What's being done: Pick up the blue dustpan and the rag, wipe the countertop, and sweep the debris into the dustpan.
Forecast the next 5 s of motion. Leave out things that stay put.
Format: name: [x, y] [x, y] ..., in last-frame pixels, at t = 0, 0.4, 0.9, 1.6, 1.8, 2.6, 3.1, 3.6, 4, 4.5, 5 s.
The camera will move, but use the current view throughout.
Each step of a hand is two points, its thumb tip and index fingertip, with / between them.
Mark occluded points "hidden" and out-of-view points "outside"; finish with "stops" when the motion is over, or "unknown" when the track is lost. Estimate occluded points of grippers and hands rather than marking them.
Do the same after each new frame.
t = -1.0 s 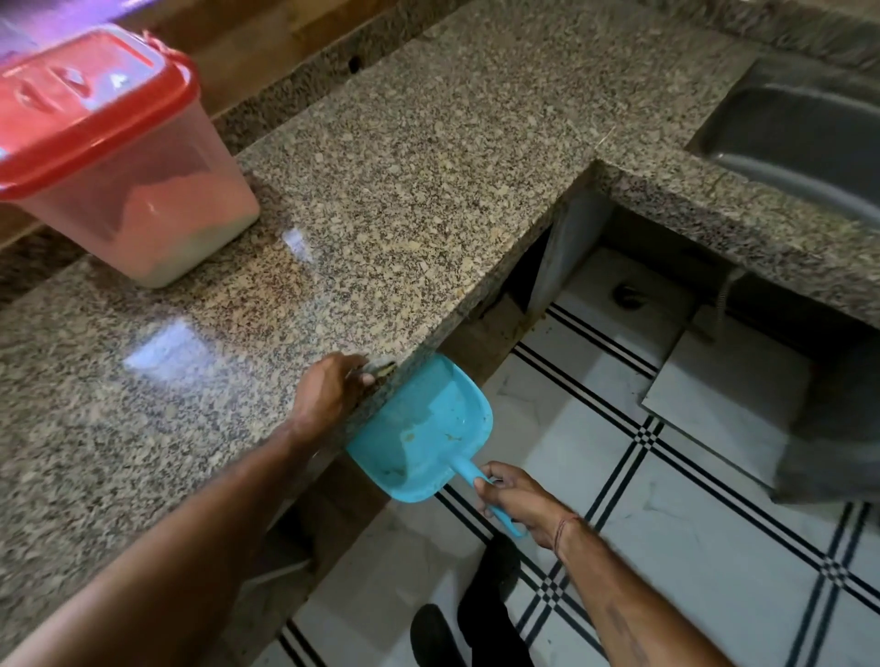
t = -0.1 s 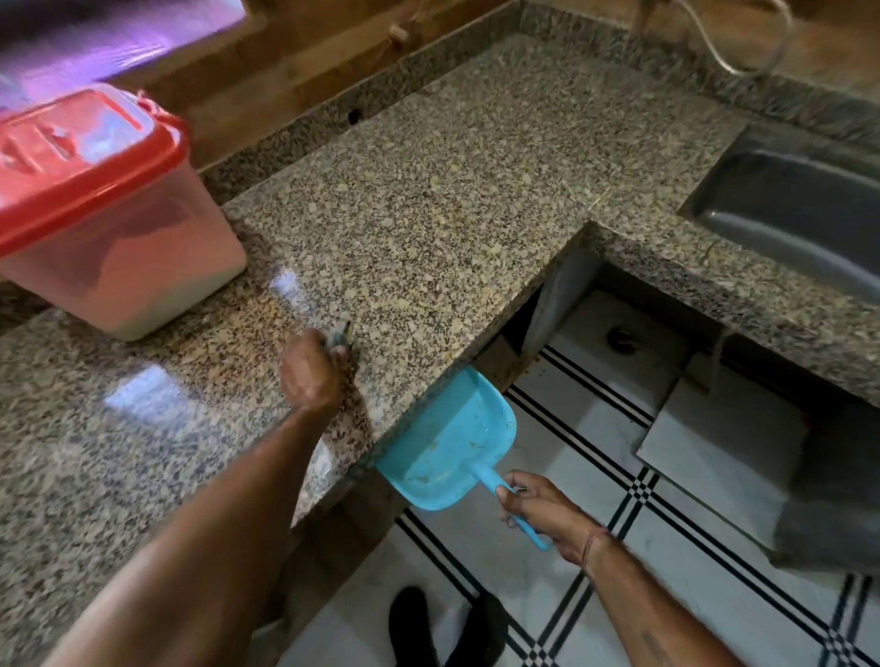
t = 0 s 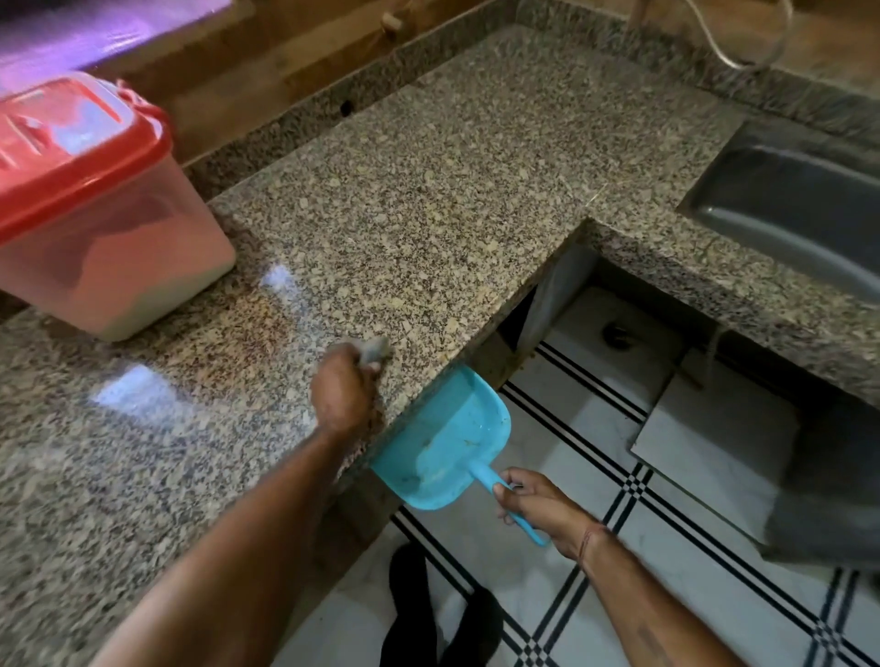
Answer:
blue dustpan: [447, 441] [451, 459] [490, 432] [501, 437] [503, 435] [487, 430] [476, 432] [381, 569] outside outside outside
small grey patterned rag: [371, 353] [330, 284] [393, 275] [384, 230] [462, 269] [520, 347] [506, 396] [260, 660] outside outside outside
left hand: [366, 354]/[371, 363] [328, 295]/[329, 294] [387, 286]/[378, 287] [375, 232]/[373, 236] [459, 265]/[455, 275] [499, 345]/[503, 342] [491, 401]/[494, 403] outside outside outside outside
right hand: [494, 490]/[494, 497] [505, 478]/[504, 489] [537, 451]/[533, 459] [532, 432]/[529, 440] [530, 431]/[528, 442] [560, 464]/[558, 472] [566, 481]/[563, 487] [434, 663]/outside outside outside outside

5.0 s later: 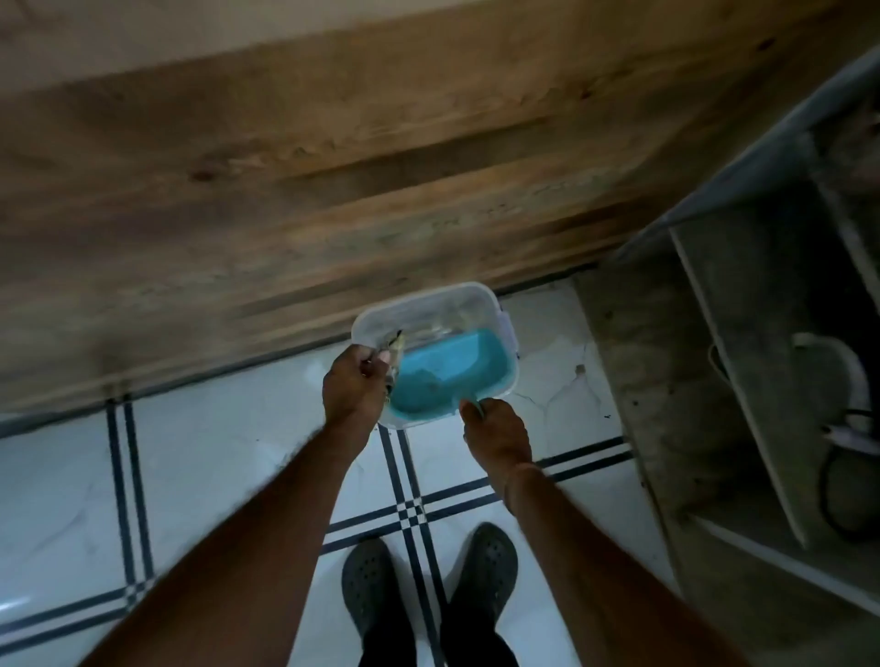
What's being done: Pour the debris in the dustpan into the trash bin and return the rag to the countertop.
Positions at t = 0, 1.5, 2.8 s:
blue dustpan: [448, 375] [400, 307] [400, 307]
small grey patterned rag: [392, 360] hidden outside

